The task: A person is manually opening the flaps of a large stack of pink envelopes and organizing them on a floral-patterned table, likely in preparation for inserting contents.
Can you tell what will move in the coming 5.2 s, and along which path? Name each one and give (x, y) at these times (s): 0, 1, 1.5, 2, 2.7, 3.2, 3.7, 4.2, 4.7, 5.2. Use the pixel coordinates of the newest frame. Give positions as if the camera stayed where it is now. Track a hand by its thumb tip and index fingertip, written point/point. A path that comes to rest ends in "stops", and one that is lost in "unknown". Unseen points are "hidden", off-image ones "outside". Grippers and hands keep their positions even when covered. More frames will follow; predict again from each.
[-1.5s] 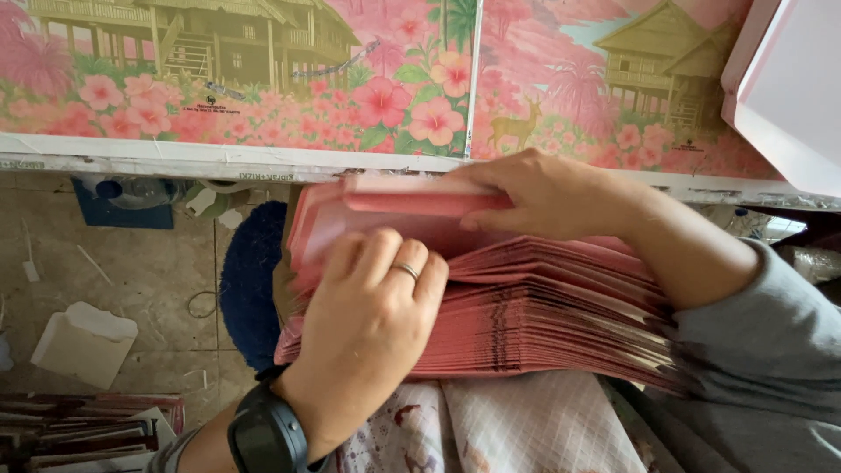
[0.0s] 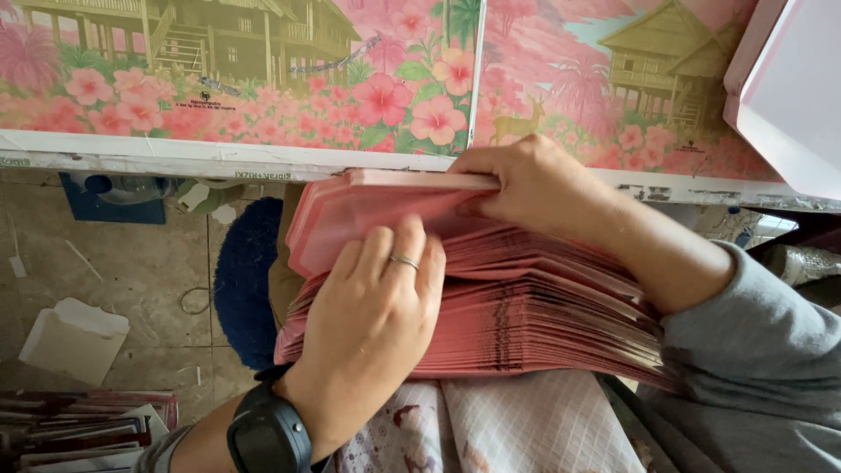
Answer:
stack of pink envelopes: (486, 284) (486, 281) (493, 296) (489, 304) (497, 309) (517, 337) (507, 330) (513, 314) (519, 308) (518, 305)
left hand: (419, 266)/(427, 239) (420, 274)/(440, 234) (422, 259)/(434, 231) (421, 268)/(424, 230) (416, 304)/(414, 304) (434, 326)/(440, 306) (425, 323)/(423, 295) (439, 314)/(443, 288) (439, 307)/(449, 273) (437, 308)/(445, 273)
right hand: (475, 210)/(448, 191) (467, 207)/(442, 185) (481, 229)/(437, 202) (491, 222)/(443, 204) (466, 229)/(433, 198) (476, 249)/(447, 221) (461, 231)/(479, 223) (465, 222)/(462, 200) (478, 217)/(474, 200) (478, 198)/(476, 174)

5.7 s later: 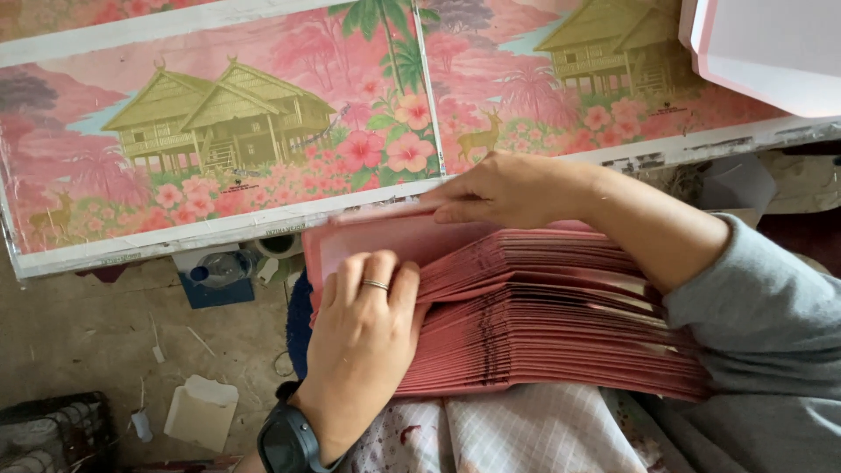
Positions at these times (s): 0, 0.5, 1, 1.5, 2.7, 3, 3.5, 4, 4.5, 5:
stack of pink envelopes: (499, 300) (501, 298) (495, 295) (488, 296) (475, 294) (476, 293) (478, 291) (479, 290) (479, 304) (487, 305)
left hand: (421, 299)/(410, 268) (424, 297)/(410, 274) (420, 296)/(411, 266) (405, 290)/(404, 267) (390, 288)/(400, 279) (396, 291)/(400, 273) (408, 288)/(416, 241) (402, 293)/(411, 247) (404, 304)/(406, 272) (405, 319)/(411, 284)
right hand: (444, 220)/(420, 205) (453, 216)/(418, 205) (447, 225)/(428, 202) (443, 221)/(418, 206) (443, 229)/(425, 205) (436, 203)/(425, 199) (434, 203)/(424, 199) (439, 221)/(420, 201) (446, 236)/(423, 219) (451, 217)/(451, 202)

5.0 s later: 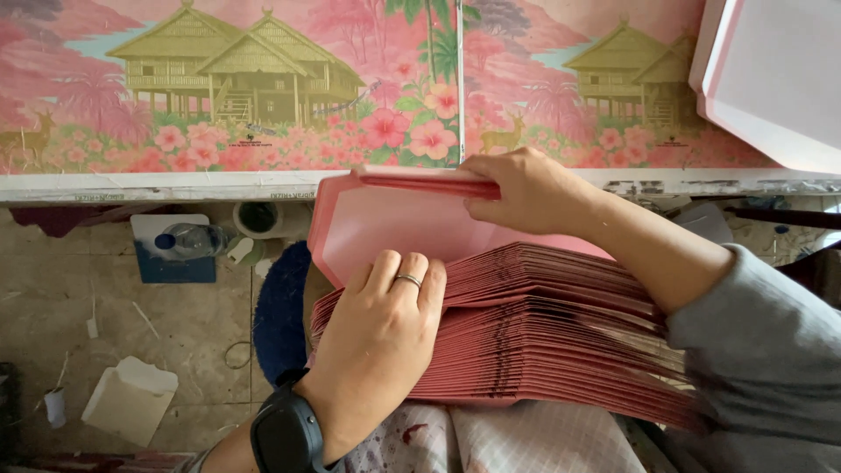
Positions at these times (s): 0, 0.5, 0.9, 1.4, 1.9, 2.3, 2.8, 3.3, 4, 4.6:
left hand: (421, 295)/(431, 261) (427, 273)/(422, 267) (429, 277)/(419, 265) (432, 282)/(426, 249) (434, 281)/(431, 238) (433, 278)/(419, 231) (421, 268)/(425, 237) (429, 272)/(421, 252) (427, 269)/(424, 249) (434, 279)/(424, 227)
right hand: (471, 206)/(470, 193) (465, 208)/(472, 203) (464, 206)/(461, 193) (467, 197)/(464, 197) (467, 212)/(466, 194) (462, 202)/(444, 202) (458, 207)/(478, 206) (463, 204)/(442, 206) (469, 199)/(473, 196) (479, 205)/(455, 197)

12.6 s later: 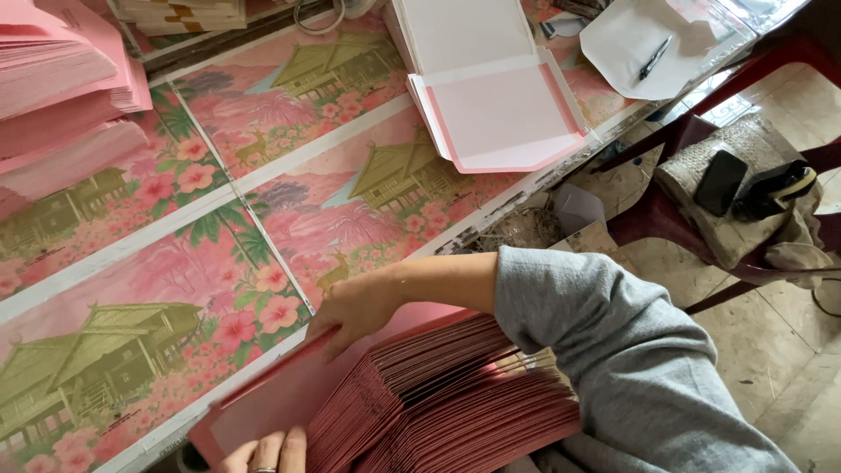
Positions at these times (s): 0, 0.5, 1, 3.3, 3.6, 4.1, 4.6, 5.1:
stack of pink envelopes: (401, 401) (401, 402) (399, 409) (392, 406) (402, 407) (373, 427) (381, 416) (381, 429)
left hand: (295, 452)/(296, 426) (339, 449)/(297, 416) (336, 454)/(291, 414) (337, 440)/(313, 390) (347, 441)/(290, 384) (337, 450)/(260, 400) (330, 453)/(266, 407) (327, 467)/(273, 414)
right hand: (322, 363)/(322, 352) (312, 366)/(312, 366) (309, 364)/(306, 370) (307, 364)/(307, 345) (317, 365)/(309, 376) (295, 378)/(285, 382) (311, 356)/(301, 355) (293, 366)/(290, 367)

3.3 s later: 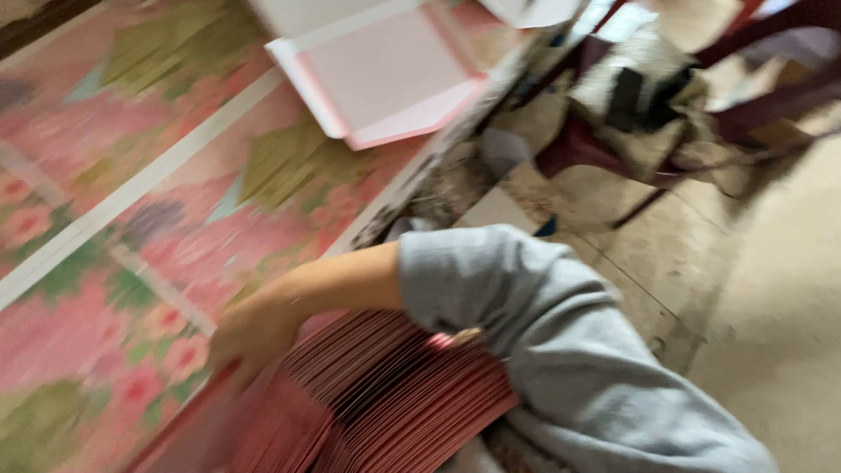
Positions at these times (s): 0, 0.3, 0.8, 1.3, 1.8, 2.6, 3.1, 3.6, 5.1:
stack of pink envelopes: (342, 414) (342, 423) (310, 459) (320, 442) (322, 455) (330, 453) outside (313, 457) (260, 440)
left hand: (284, 471)/(246, 425) (291, 472)/(208, 435) outside/(170, 467) outside outside outside/(173, 464) outside outside/(166, 455) outside/(176, 435)
right hand: (235, 397)/(235, 374) (234, 406)/(234, 415) (207, 432)/(205, 432) (231, 394)/(221, 394) (206, 415)/(210, 412) (229, 410)/(221, 418) outside (290, 470)/(187, 387) (264, 439)/(228, 408)

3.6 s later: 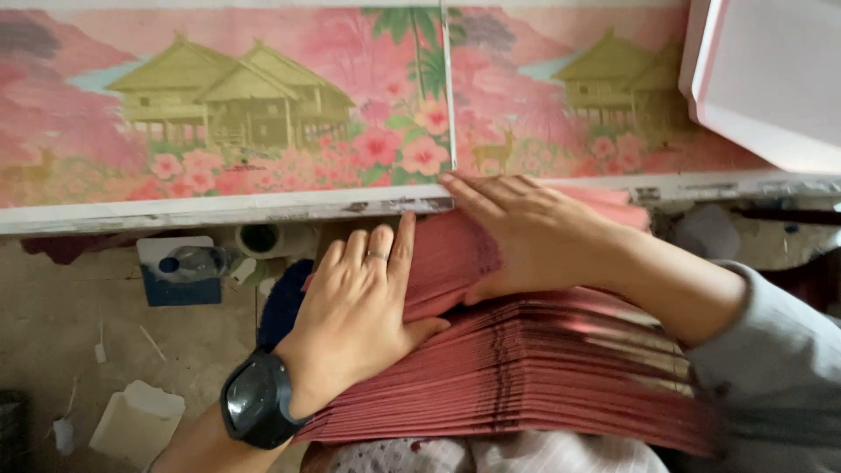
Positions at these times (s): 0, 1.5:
stack of pink envelopes: (497, 315) (464, 265)
right hand: (462, 307)/(443, 176) (488, 268)/(468, 220)

